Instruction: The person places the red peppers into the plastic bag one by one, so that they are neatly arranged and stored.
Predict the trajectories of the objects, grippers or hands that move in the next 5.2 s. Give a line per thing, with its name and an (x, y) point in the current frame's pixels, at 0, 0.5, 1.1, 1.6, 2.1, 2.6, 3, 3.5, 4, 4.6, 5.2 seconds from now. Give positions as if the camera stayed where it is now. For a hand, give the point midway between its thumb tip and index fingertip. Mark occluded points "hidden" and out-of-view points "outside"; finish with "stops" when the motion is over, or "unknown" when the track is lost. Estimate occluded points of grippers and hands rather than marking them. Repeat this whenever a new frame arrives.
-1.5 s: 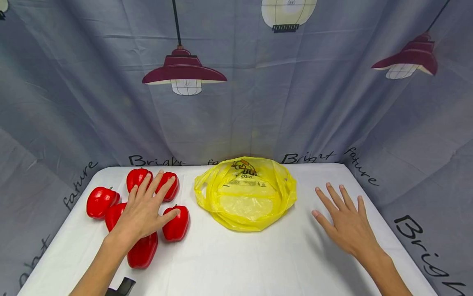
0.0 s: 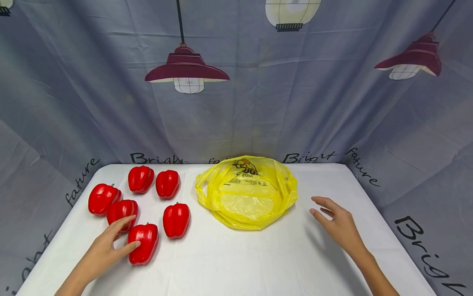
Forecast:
red bell pepper: (143, 244) (143, 244) (143, 244) (142, 245) (142, 242) (149, 223) (176, 209) (208, 206) (237, 197) (260, 184) (266, 177)
left hand: (144, 231) (143, 236) (145, 238) (145, 237) (145, 234) (151, 217) (177, 203) (212, 201) (241, 192) (264, 178) (271, 171)
right hand: (317, 205) (311, 202) (305, 199) (300, 198) (297, 199) stops

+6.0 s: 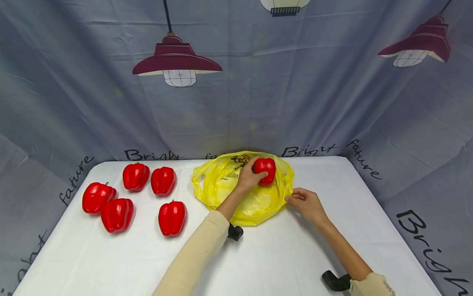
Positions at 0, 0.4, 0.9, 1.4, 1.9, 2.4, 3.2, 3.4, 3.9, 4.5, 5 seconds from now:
left hand: (269, 164) (269, 164) (268, 164) (266, 165) (255, 168) (223, 173) (168, 202) (169, 207) (171, 209) (173, 210) (175, 207)

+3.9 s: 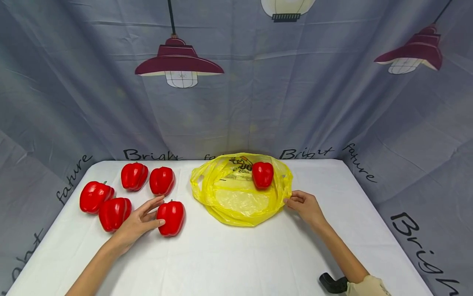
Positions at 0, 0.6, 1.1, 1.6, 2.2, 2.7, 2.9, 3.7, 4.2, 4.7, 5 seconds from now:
red bell pepper: (171, 218) (171, 218) (174, 214) (198, 195) (232, 181) (241, 174) stops
left hand: (170, 209) (171, 210) (174, 207) (198, 189) (235, 175) (245, 167) (245, 168) (243, 167) (225, 163) (187, 159) (163, 161)

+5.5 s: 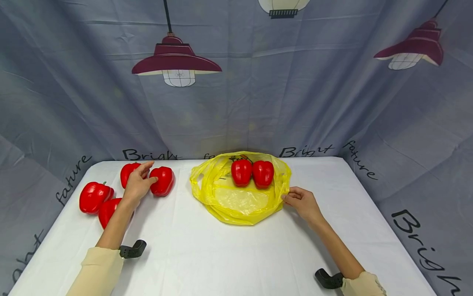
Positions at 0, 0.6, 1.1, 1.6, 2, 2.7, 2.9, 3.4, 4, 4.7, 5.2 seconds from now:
red bell pepper: (162, 181) (164, 181) (166, 179) (180, 168) (199, 166) (218, 169) (220, 170) stops
left hand: (159, 169) (164, 171) (168, 170) (181, 159) (201, 158) (221, 160) (223, 161) (223, 164) (223, 164) (219, 163) (197, 168)

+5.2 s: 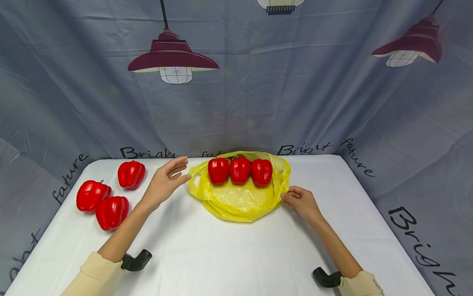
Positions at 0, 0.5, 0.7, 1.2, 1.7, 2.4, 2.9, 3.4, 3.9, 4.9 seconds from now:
red bell pepper: (112, 213) (112, 213) (112, 213) (112, 213) (112, 213) (112, 215) (113, 214) (113, 215) (136, 201) (227, 192)
left hand: (194, 166) (135, 176) (112, 187) (96, 210) (102, 210) (104, 210) (108, 208) (113, 208) (135, 197) (230, 188)

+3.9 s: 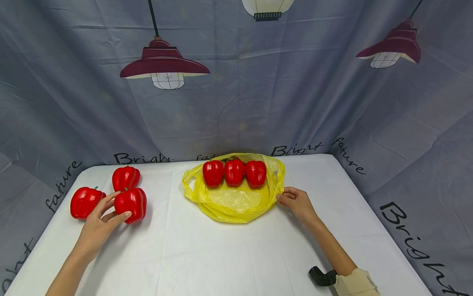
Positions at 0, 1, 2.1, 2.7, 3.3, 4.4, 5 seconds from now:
red bell pepper: (131, 206) (222, 193) (258, 198) stops
left hand: (130, 202) (225, 189) (264, 193) (263, 192) (258, 190) (157, 175) (97, 177)

